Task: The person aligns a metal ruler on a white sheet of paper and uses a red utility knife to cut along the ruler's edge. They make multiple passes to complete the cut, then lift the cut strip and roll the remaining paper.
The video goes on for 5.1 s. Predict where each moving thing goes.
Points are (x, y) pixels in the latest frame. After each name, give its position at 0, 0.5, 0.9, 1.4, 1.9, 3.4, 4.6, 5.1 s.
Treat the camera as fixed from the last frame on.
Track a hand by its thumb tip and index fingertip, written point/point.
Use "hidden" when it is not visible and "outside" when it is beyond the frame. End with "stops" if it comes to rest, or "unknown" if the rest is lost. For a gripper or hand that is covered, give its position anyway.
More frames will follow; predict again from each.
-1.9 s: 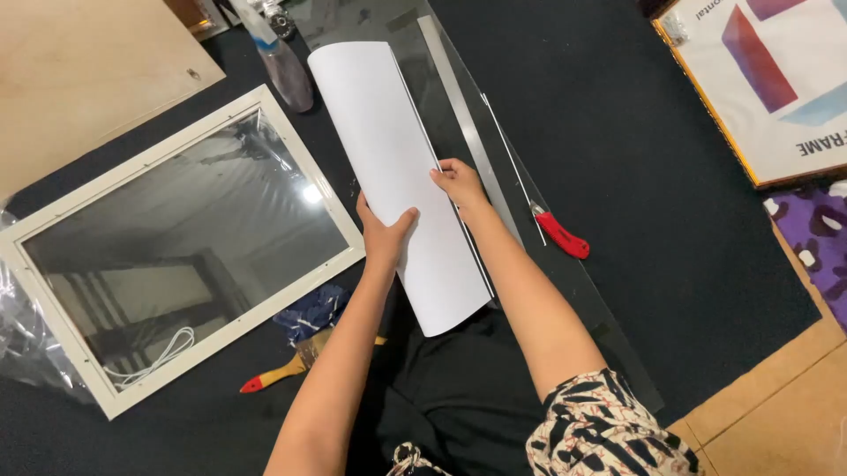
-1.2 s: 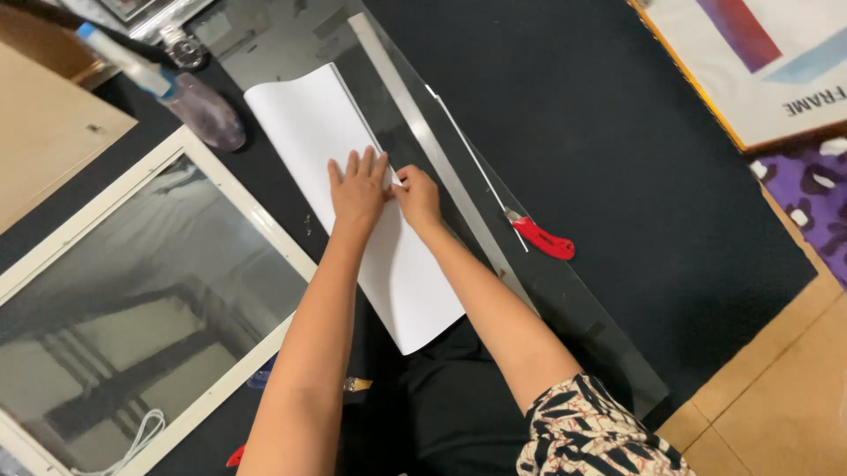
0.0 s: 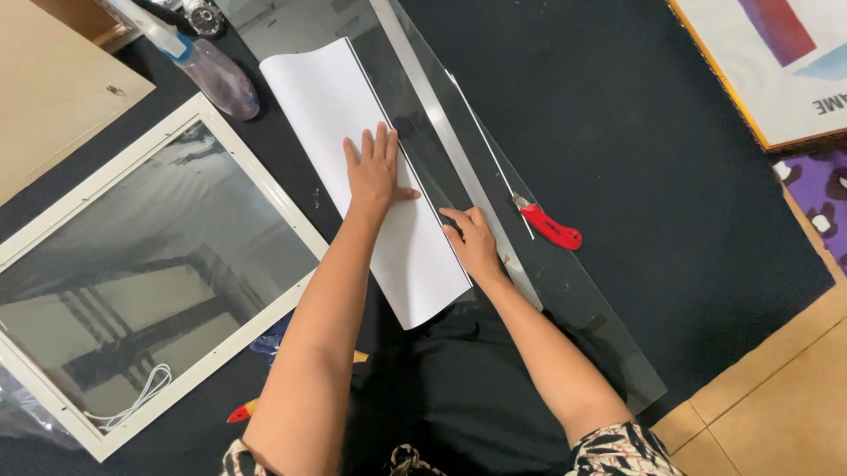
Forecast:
metal ruler: (453, 145) (453, 145) (453, 145) (452, 151) (453, 153) (390, 157) (405, 174) (408, 174)
left hand: (417, 197)/(394, 133) (421, 196)/(395, 132) (422, 196)/(395, 134) (421, 196)/(393, 135) (421, 195)/(393, 142) (392, 178)/(378, 125) (395, 181)/(386, 128) (400, 179)/(386, 125)
right hand: (444, 227)/(442, 212) (447, 227)/(435, 211) (451, 226)/(437, 209) (485, 214)/(497, 199) (483, 221)/(498, 214) (428, 234)/(433, 210) (480, 293)/(486, 283) (466, 302)/(485, 286)

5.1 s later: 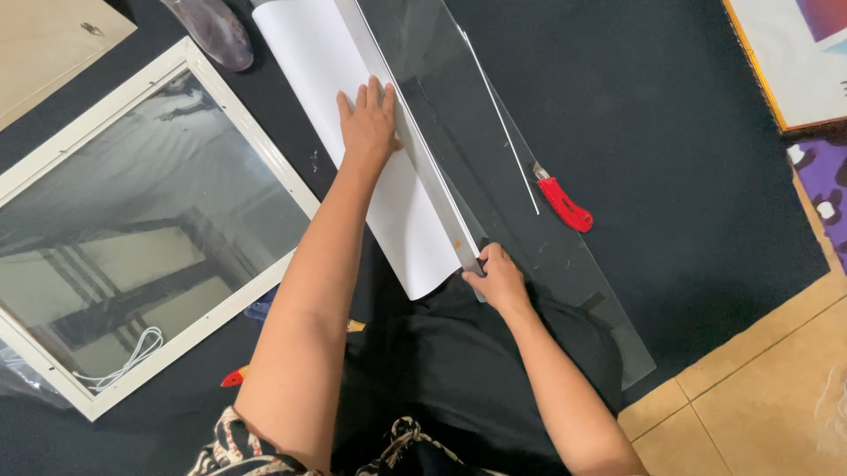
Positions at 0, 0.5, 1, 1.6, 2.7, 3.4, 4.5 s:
left hand: (401, 145)/(389, 85) (402, 145)/(389, 86) (414, 166)/(391, 85) stops
right hand: (465, 277)/(484, 261) (472, 227)/(483, 227) (471, 227)/(481, 227) (471, 226)/(481, 227) (450, 238)/(444, 213) (456, 237)/(447, 207) (454, 236)/(448, 207)

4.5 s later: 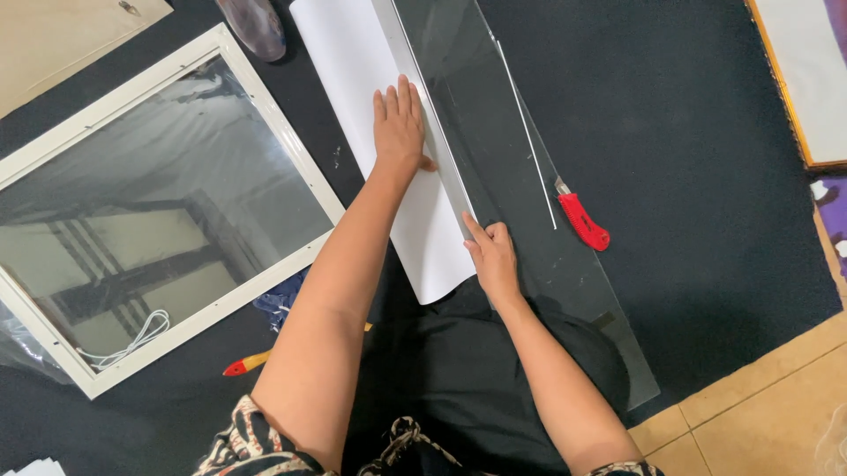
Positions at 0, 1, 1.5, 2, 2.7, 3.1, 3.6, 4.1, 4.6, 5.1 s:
right hand: (469, 243)/(467, 213) (469, 242)/(468, 213) (481, 280)/(497, 268) (481, 286)/(499, 275) (494, 251)/(503, 256) (493, 250)/(502, 256) (485, 278)/(500, 269) stops

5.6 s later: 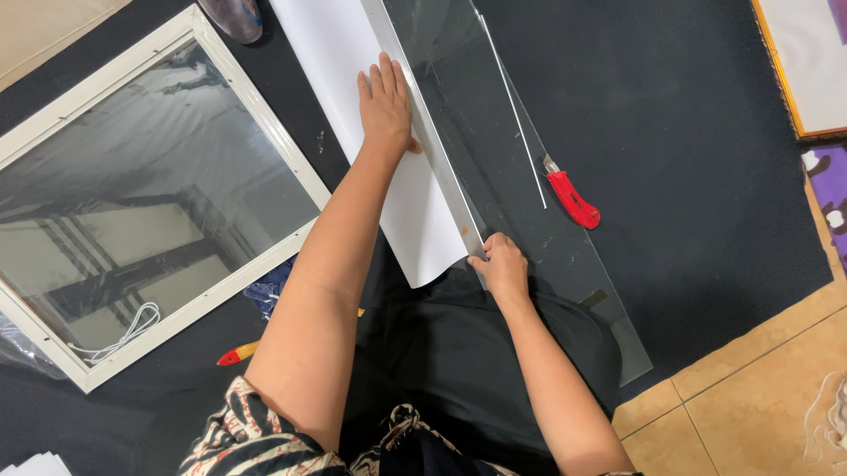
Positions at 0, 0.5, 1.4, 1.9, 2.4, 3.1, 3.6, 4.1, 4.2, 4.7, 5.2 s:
metal ruler: (425, 130) (426, 129) (425, 131) (426, 131) (425, 131) (421, 120) (420, 118) (419, 119) (419, 118) stops
red utility knife: (570, 197) (570, 197) (570, 197) (570, 197) (570, 197) (570, 197) (570, 197) (570, 197) (570, 197) (578, 167) outside
right hand: (471, 259)/(487, 253) (471, 260)/(488, 252) (472, 260)/(487, 252) (473, 260)/(487, 251) (468, 236)/(478, 233) (459, 212)/(442, 184) (452, 214)/(439, 183) (448, 215)/(440, 183) (449, 213)/(442, 184) (569, 169)/(583, 153) outside

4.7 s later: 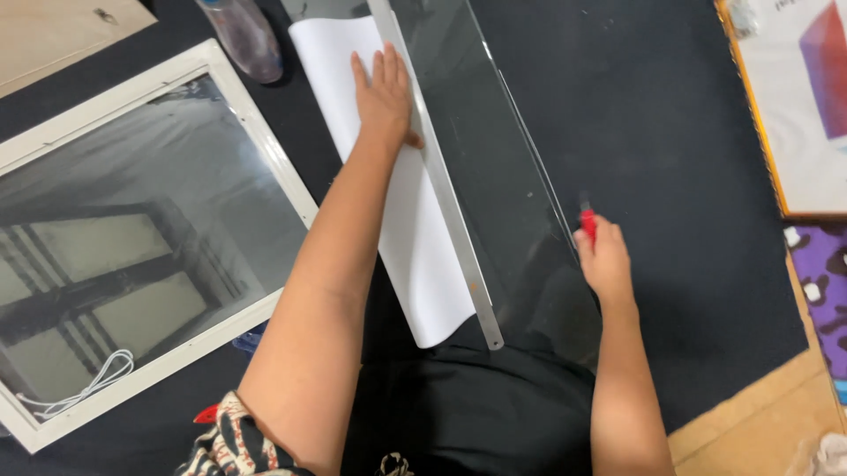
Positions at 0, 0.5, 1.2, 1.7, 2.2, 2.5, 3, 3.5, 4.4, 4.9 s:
red utility knife: (589, 230) (427, 56) (416, 43) (415, 46) (423, 72) (428, 76) (413, 33) (417, 53) (430, 97) (437, 116)
left hand: (421, 151)/(400, 56) (422, 148)/(403, 56) (426, 145)/(409, 54) (425, 143)/(405, 53) (423, 143)/(402, 54) (423, 144)/(402, 55) (426, 145)/(405, 56) (425, 144)/(404, 55) (414, 121)/(402, 56) (409, 120)/(402, 57)
right hand: (581, 233)/(593, 217) (422, 44)/(423, 52) (409, 41)/(418, 46) (408, 45)/(419, 48) (419, 74)/(428, 77) (424, 77)/(437, 80) (407, 32)/(418, 36) (411, 54)/(422, 57) (426, 100)/(436, 101) (432, 119)/(442, 122)

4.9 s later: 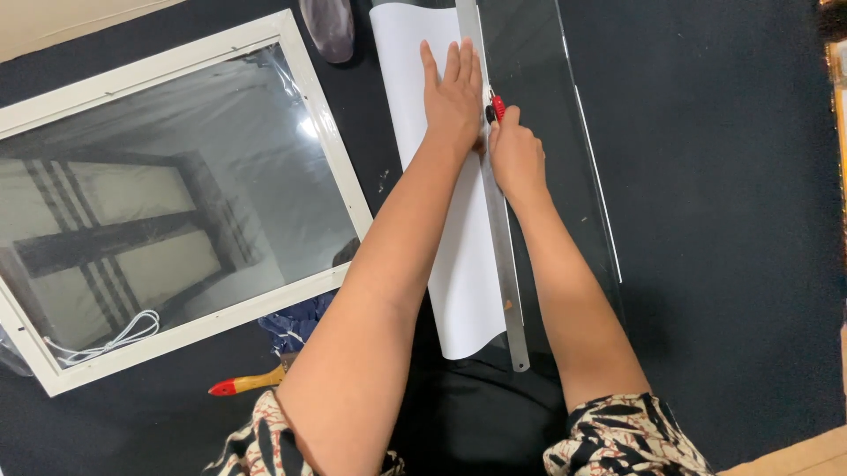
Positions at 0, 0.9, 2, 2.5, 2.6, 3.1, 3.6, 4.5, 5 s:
red utility knife: (503, 123) (508, 167) (521, 59) (518, 287) (515, 289) (517, 283) (525, 277) (525, 271) (515, 278)
left hand: (470, 122)/(476, 55) (480, 150)/(477, 53) (474, 142)/(478, 53) (483, 150)/(474, 59) (470, 132)/(471, 86) (483, 215)/(478, 132) stops
right hand: (496, 125)/(505, 129) (501, 169)/(510, 175) (509, 65)/(515, 69) (499, 293)/(519, 270) (499, 294)/(517, 270) (496, 288)/(515, 267) (511, 275)/(521, 261) (495, 287)/(525, 271) (494, 288)/(511, 260)

